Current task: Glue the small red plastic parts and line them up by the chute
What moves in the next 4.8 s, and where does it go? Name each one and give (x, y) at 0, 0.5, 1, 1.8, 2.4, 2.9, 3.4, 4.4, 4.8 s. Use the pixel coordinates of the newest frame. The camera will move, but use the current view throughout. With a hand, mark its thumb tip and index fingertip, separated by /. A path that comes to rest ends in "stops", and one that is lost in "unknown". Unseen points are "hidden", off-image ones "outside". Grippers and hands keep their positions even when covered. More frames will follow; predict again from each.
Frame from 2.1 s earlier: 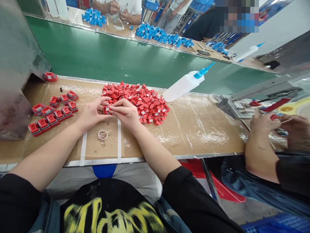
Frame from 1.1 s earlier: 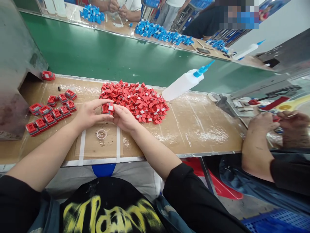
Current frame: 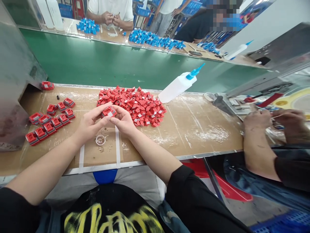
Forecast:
red toy car body: (109, 113) (108, 116) (136, 128) (193, 115) stops
red toy car body: hidden hidden hidden (93, 111) (104, 119) (107, 120) (107, 119) (99, 108) (93, 100)
thin glue applicator stick: hidden hidden hidden (103, 139) (110, 126) (113, 116) (113, 115) (101, 138) (100, 139)
left hand: (110, 119)/(112, 104) (108, 120)/(113, 108) (83, 104)/(75, 93) (103, 116)/(102, 101) (108, 127)/(110, 115) (109, 128)/(111, 116) (110, 128)/(111, 116) (105, 115)/(104, 99) (100, 108)/(95, 94)
right hand: (109, 119)/(107, 108) (106, 122)/(106, 110) (135, 135)/(136, 126) (103, 140)/(115, 138) (111, 131)/(122, 133) (114, 117)/(122, 123) (115, 117)/(123, 122) (102, 135)/(112, 137) (109, 113)/(107, 112)

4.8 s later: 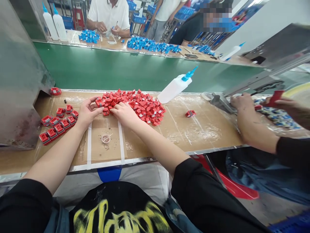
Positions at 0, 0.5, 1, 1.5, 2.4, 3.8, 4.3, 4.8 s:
red toy car body: (99, 103) (99, 101) (93, 97) (99, 99) (112, 107) hidden (149, 136) (205, 123)
left hand: (105, 109)/(100, 98) (104, 107)/(101, 97) (92, 100)/(95, 94) (100, 107)/(98, 97) (109, 115)/(108, 104) unknown
right hand: (113, 114)/(111, 113) (108, 120)/(105, 116) (103, 125)/(101, 124) (109, 114)/(105, 110) (115, 110)/(109, 106) unknown

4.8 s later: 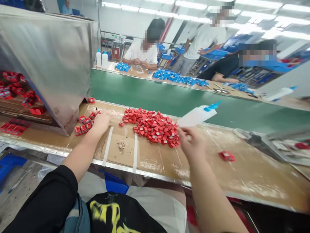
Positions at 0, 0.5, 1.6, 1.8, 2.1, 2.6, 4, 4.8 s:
red toy car body: hidden (127, 123) (128, 127) (129, 127) (126, 120) (121, 119) (126, 122) (128, 121)
thin glue applicator stick: hidden (125, 142) (133, 124) (134, 127) (130, 137) hidden (124, 142) (124, 142)
left hand: (111, 125)/(109, 122) (131, 130)/(131, 122) (131, 134)/(132, 123) (132, 134)/(132, 123) (131, 126)/(129, 117) (128, 125)/(126, 115) (129, 127)/(131, 118) (130, 129)/(133, 118)
right hand: (175, 132)/(176, 132) (126, 142)/(135, 146) (135, 126)/(142, 133) (135, 126)/(143, 133) (132, 135)/(139, 141) (134, 130)/(137, 131) (130, 121)/(130, 119) (129, 122)/(126, 120)

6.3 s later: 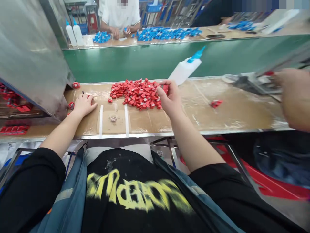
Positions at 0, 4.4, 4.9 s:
red toy car body: (164, 89) (219, 97) (219, 97)
small red plastic part: hidden (206, 86) (197, 80)
left hand: (97, 103)/(92, 99) (114, 97)/(112, 86) (116, 94)/(112, 88)
right hand: (159, 88)/(158, 84) (111, 90)/(116, 84) (191, 90)/(186, 89)

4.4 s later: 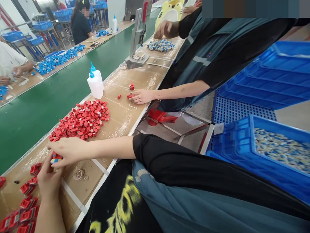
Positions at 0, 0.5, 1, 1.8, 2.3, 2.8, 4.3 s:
red and blue toy car body: (56, 159) (54, 159) (56, 158) (62, 160) (65, 161) (66, 162) (71, 161)
small red plastic part: (119, 96) (111, 95) (104, 93) (78, 157) (78, 157) (78, 157) hidden
thin glue applicator stick: hidden hidden hidden (78, 178) (79, 176) (79, 175) (71, 159)
left hand: (64, 161)/(51, 152) (63, 157)/(54, 152) (63, 158)/(59, 152) (69, 160)/(64, 151) (71, 161)/(66, 150) (72, 162)/(68, 151) (75, 163)/(74, 153)
right hand: (51, 166)/(52, 153) (115, 99)/(112, 100) (107, 97)/(102, 96) (75, 169)/(81, 162) (78, 175)/(87, 166) (80, 173)/(89, 169) (72, 155)/(80, 156)

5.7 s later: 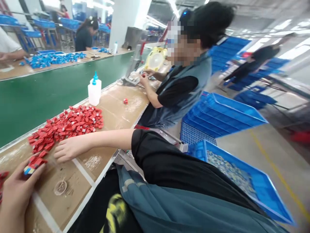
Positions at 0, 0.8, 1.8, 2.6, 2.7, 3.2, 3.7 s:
red and blue toy car body: (34, 166) (40, 170) (37, 171) (41, 162) (41, 163) (41, 165) (40, 167)
small red plastic part: hidden (41, 163) (39, 163) (44, 157) (45, 158) (45, 160) (46, 162)
left hand: (42, 165)/(34, 157) (52, 172)/(45, 161) (48, 171)/(40, 160) (52, 178)/(38, 153) (46, 175)/(36, 152) (41, 171)/(37, 153) (45, 173)/(39, 156)
right hand: (61, 159)/(59, 162) (44, 165)/(39, 163) (44, 169)/(38, 164) (41, 172)/(42, 164) (41, 171)/(40, 162) (42, 176)/(39, 163) (43, 175)/(39, 167)

